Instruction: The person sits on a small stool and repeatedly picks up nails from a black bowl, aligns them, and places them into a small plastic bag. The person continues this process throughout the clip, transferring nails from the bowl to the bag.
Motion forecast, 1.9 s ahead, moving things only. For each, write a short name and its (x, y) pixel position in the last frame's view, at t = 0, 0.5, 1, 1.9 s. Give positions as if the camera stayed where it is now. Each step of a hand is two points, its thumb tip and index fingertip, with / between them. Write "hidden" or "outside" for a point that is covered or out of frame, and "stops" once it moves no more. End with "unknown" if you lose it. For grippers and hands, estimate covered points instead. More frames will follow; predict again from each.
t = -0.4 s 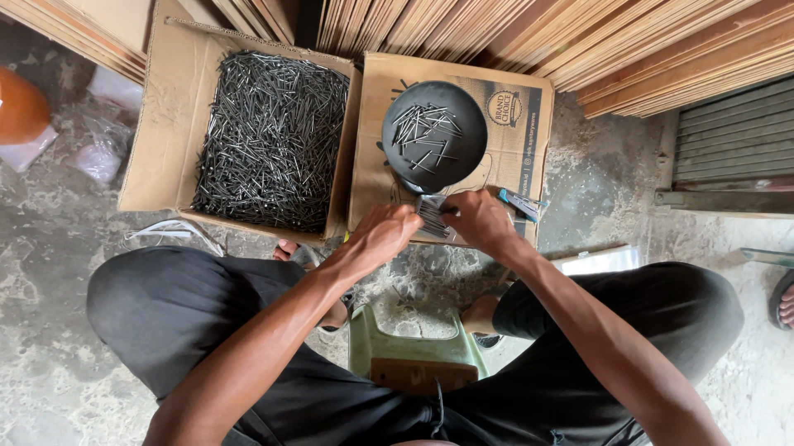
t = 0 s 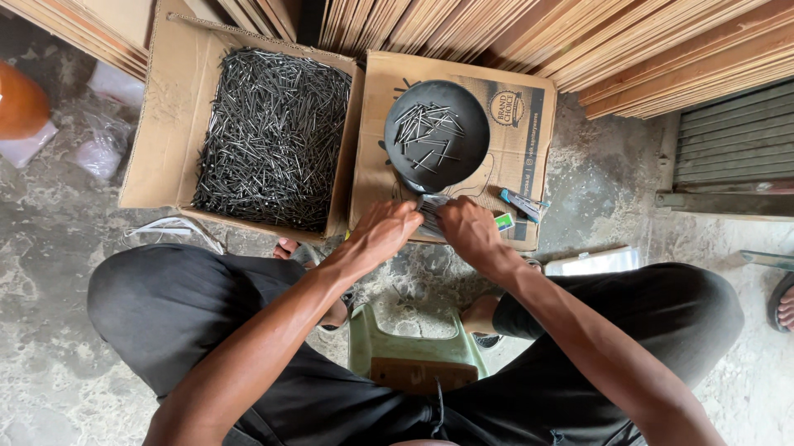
right hand: (443, 226)/(443, 228) (448, 217)/(445, 217) (453, 161)/(446, 150) (418, 176)/(432, 165)

